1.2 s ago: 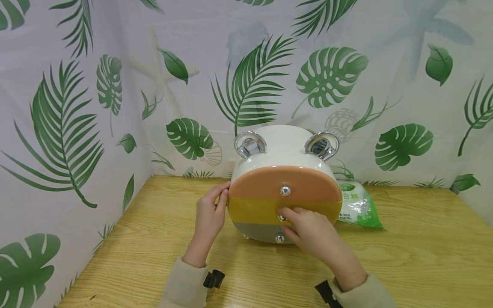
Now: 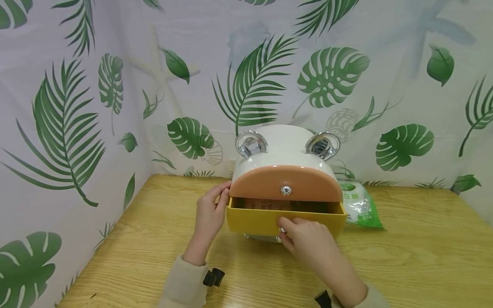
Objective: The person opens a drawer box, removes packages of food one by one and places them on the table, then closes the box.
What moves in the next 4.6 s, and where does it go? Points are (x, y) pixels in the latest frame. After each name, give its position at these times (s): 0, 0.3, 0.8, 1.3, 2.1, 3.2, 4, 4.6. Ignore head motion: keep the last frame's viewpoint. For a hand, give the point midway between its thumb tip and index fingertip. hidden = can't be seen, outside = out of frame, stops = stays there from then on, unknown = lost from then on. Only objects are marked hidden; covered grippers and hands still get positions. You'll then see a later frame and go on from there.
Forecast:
yellow drawer: (277, 219) (277, 225) (281, 236) (285, 244) (289, 250) stops
green and white corn starch bag: (283, 205) (283, 205) (283, 205) (283, 205) (283, 205) (283, 205) (279, 227) (277, 226)
right hand: (286, 226) (288, 232) (288, 246) (289, 257) (290, 265) (297, 228) (296, 234) (295, 231)

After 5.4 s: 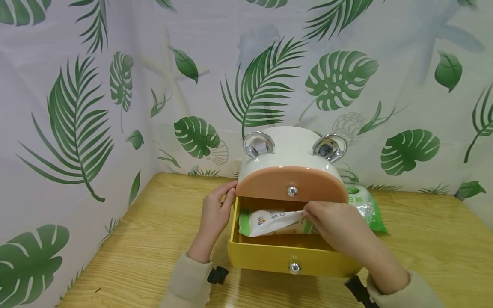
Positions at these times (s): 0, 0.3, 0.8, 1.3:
green and white corn starch bag: (283, 222) (285, 226) (288, 227) (296, 228)
right hand: (306, 212) (309, 212) (314, 211) (330, 214)

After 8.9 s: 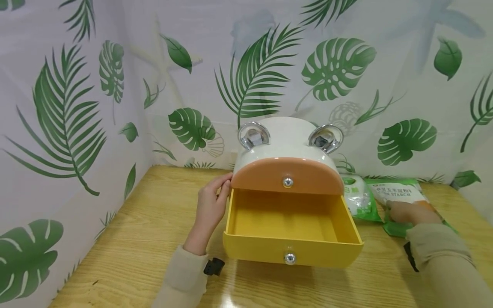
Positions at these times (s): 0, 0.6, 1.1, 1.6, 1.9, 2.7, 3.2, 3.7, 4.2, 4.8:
yellow drawer: (290, 235) (290, 235) (290, 235) (290, 235) (290, 235) (290, 235) (290, 235) (290, 236) (288, 226) (285, 213)

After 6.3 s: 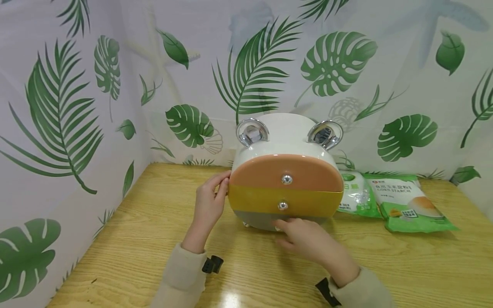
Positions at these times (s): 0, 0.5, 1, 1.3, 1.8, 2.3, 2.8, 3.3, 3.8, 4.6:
gray drawer: (270, 222) (270, 222) (270, 221) (270, 225) (276, 237) (282, 245) (284, 249) stops
right hand: (279, 227) (279, 229) (280, 225) (282, 228) (284, 246) (288, 268) (286, 276) (292, 255) (291, 243) (292, 250)

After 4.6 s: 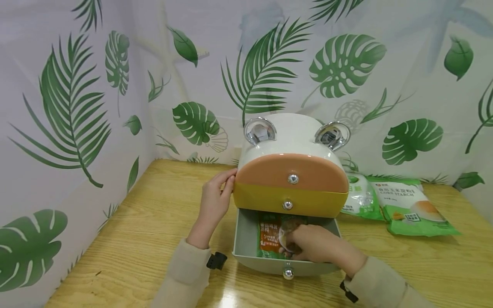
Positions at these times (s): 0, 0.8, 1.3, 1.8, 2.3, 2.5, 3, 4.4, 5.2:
green and orange soup mix packet: (279, 238) (281, 228) (300, 237) (351, 224) (402, 230) (398, 231) (409, 236) (370, 254) (374, 256)
right hand: (295, 250) (300, 223) (317, 217) (381, 210) (428, 216) (425, 214) (430, 216) (373, 266) (303, 273)

